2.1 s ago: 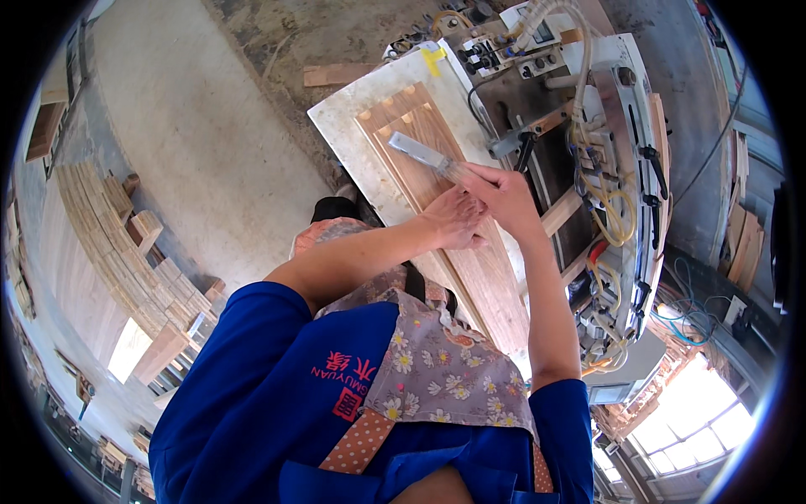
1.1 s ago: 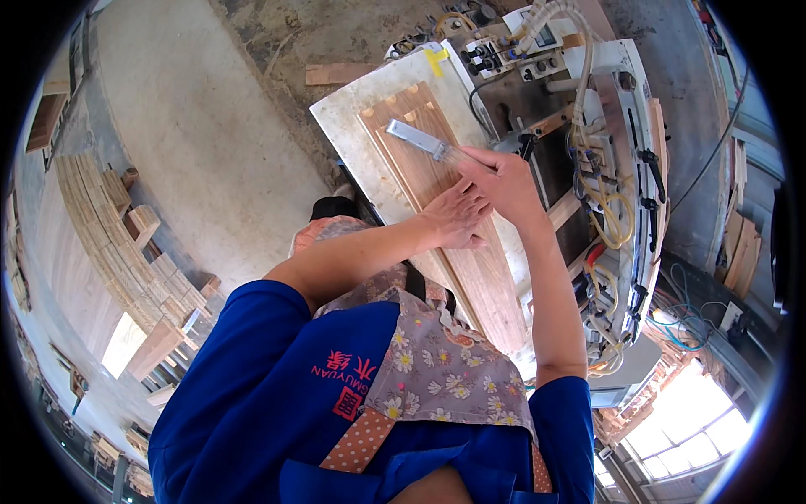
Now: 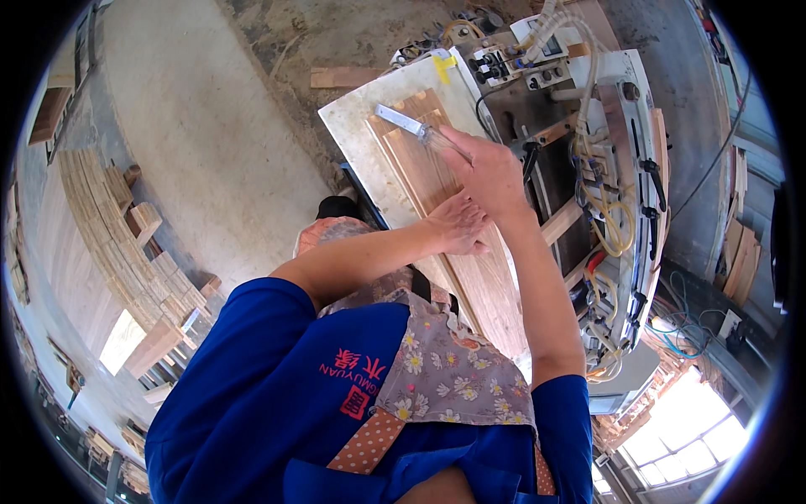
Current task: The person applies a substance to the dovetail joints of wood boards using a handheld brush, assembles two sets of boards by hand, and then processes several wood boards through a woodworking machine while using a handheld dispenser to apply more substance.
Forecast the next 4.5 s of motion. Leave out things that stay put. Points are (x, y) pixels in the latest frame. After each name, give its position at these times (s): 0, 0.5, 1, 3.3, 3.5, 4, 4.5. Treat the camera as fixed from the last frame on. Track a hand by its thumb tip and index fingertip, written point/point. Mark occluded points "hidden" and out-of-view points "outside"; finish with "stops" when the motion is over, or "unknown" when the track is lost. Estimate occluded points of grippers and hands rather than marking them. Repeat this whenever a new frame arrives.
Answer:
flat metal chisel with wooden handle: (426, 134) (431, 136) (428, 138) (469, 149) (465, 149) (462, 174) (474, 162)
long dovetailed wood board: (463, 233) (464, 236) (466, 241) (471, 255) stops
left hand: (484, 252)/(493, 208) (486, 252)/(490, 212) (488, 256)/(491, 218) (494, 270)/(495, 232) (494, 270)/(495, 232) stops
right hand: (449, 154)/(451, 128) (456, 149)/(452, 141) (453, 144)/(453, 134) (489, 161)/(491, 146) (488, 167)/(485, 147) (485, 183)/(480, 177) (494, 170)/(492, 157)

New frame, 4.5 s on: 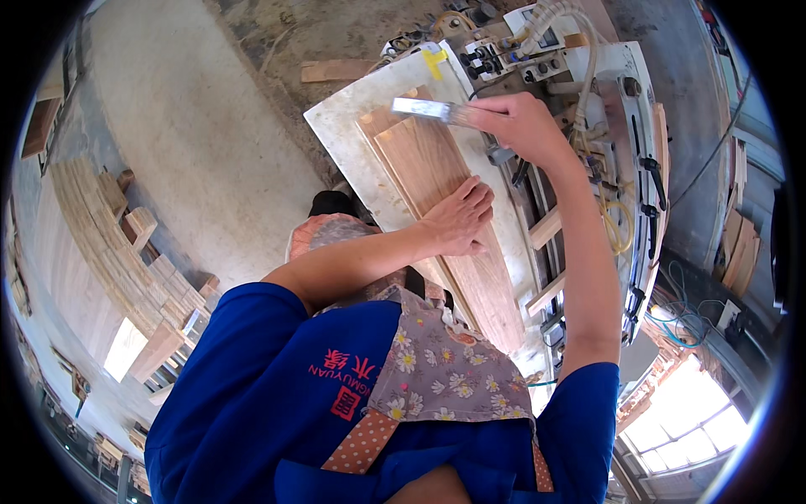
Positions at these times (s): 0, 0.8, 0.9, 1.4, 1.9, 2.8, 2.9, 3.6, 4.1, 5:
flat metal chisel with wooden handle: (450, 113) (455, 121) (458, 125) (451, 118) (463, 134) (476, 117) (474, 120) (469, 127) (483, 133) (489, 169)
long dovetailed wood board: (457, 229) (459, 232) (458, 234) (458, 235) (460, 235) (460, 237) (460, 238) (461, 241) (464, 242) (465, 247)
right hand: (472, 119)/(470, 110) (477, 129)/(476, 121) (482, 133)/(479, 126) (478, 130)/(478, 117) (484, 140)/(483, 132) (498, 132)/(501, 115) (496, 136)/(500, 119) (494, 137)/(490, 135) (503, 140)/(504, 134) (506, 186)/(501, 181)

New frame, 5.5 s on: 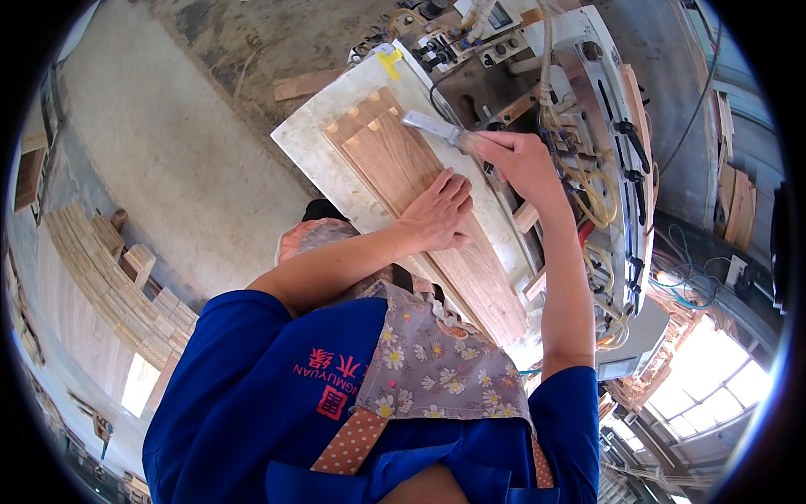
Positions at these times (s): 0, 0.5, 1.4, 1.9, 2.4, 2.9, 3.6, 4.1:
flat metal chisel with wooden handle: (457, 136) (444, 129) (428, 114) (422, 130) (435, 117) (427, 111) (500, 256) (503, 285)
long dovetailed wood board: (440, 226) (439, 228) (439, 227) (440, 228) (442, 229) (441, 226) (439, 214) (418, 203)
left hand: (468, 238)/(464, 195) (467, 238)/(464, 196) (466, 240)/(464, 196) (468, 240)/(464, 198) (469, 240)/(464, 198) (468, 239)/(467, 197) (385, 114)/(384, 99) (344, 62)/(339, 63)
right hand: (478, 147)/(479, 141) (470, 142)/(474, 131) (449, 132)/(453, 115) (450, 138)/(446, 137) (457, 125)/(459, 121) (448, 119)/(452, 115) (512, 277)/(500, 266) (508, 306)/(497, 298)

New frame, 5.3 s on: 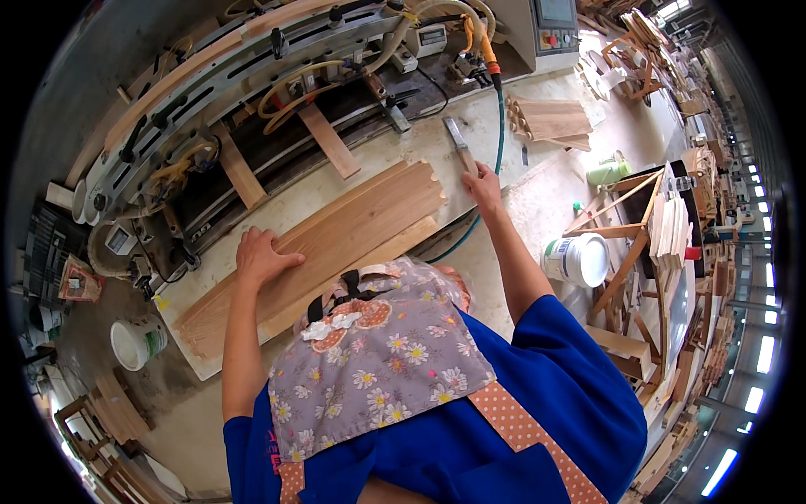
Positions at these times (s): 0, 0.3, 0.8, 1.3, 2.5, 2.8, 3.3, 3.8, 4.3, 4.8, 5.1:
long dovetailed wood board: (315, 246) (324, 255) (322, 263) (310, 276) (416, 161) (496, 268) (488, 397) (584, 401) (589, 411) (571, 421) (576, 431)
long dovetailed wood board: (306, 223) (312, 239) (310, 248) (290, 265) (502, 263) (539, 262) (508, 394) (569, 400) (604, 402) (581, 411) (582, 417)
left hand: (297, 260)/(272, 245) (297, 289)/(277, 269) (301, 286)/(287, 267) (319, 286)/(290, 278) (451, 287)/(458, 249) (473, 339)/(496, 306) (491, 355)/(500, 344) (601, 398)/(594, 395) (615, 405)/(607, 408) (587, 414)/(580, 416) (585, 422)/(581, 419)
right hand: (465, 173)/(469, 163) (437, 170)/(436, 164) (430, 201)/(426, 176) (357, 246)/(352, 221) (494, 293)/(488, 275) (510, 383)/(516, 373) (513, 439)/(518, 436) (551, 416)/(543, 414) (594, 414)/(584, 418) (582, 425)/(571, 421) (580, 433)/(573, 430)

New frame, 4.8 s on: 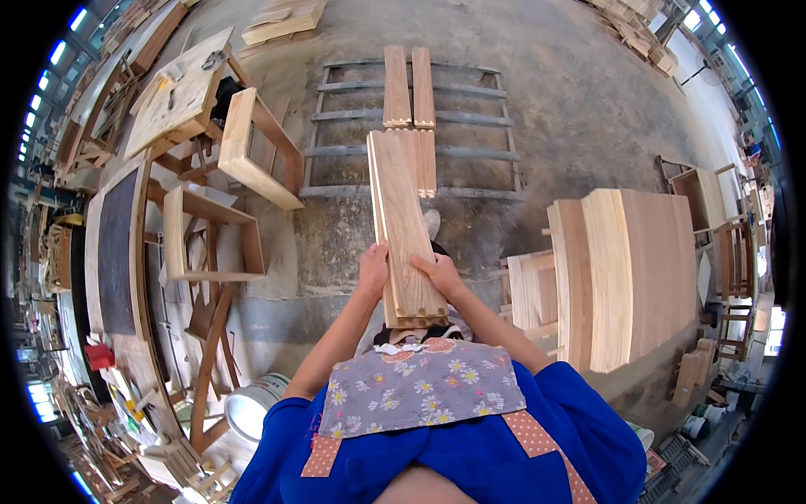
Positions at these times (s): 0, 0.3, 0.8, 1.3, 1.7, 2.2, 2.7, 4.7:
long dovetailed wood board: (405, 227) (404, 155) (430, 86) (426, 115) (415, 66) (294, 222) stops
long dovetailed wood board: (380, 227) (378, 170) (394, 122) (391, 140) (390, 84) (274, 224) stops
left hand: (384, 243)/(394, 245) (385, 185)/(386, 193) (380, 128)/(384, 133) (384, 148)/(384, 152) (382, 107)/(383, 109) (374, 128)/(370, 129) (354, 256)/(351, 261) outside
right hand: (412, 259)/(415, 261) (410, 185)/(411, 191) (441, 125)/(442, 126) (439, 156)/(439, 159) (434, 113)/(434, 116) (445, 167)/(446, 169) (501, 203)/(504, 202) (258, 343)/(261, 341)

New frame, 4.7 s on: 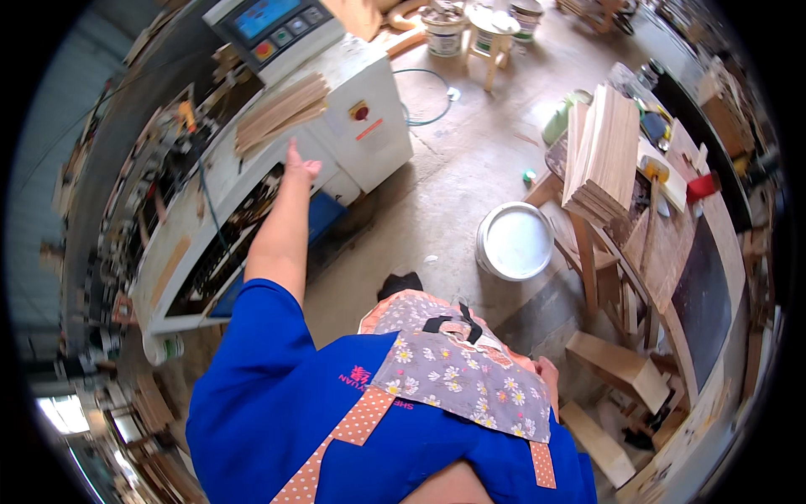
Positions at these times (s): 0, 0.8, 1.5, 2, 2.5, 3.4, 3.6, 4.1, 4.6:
short dovetailed wood board: (287, 123) (270, 128) (277, 152) (372, 154) (428, 166) (463, 218) (473, 260) (481, 310) (457, 342)
short dovetailed wood board: (278, 107) (278, 107) (278, 107) (278, 107) (278, 107) (271, 111) (275, 113) (291, 100) (433, 134)
left hand: (287, 134)/(304, 163) (286, 130)/(283, 128) (276, 151)/(281, 153) (369, 184)/(380, 175) (382, 98)/(401, 109) (277, 120)/(278, 97) (275, 123)/(274, 90) (283, 84)/(279, 90) (422, 114)/(429, 121)
right hand: (538, 360)/(536, 358) (458, 386)/(457, 383) (472, 397)/(470, 398) (422, 220)/(440, 199) (450, 202)/(445, 198) (499, 253)/(513, 235) (508, 272)/(522, 259) (520, 341)/(533, 338) (478, 378)/(491, 378)

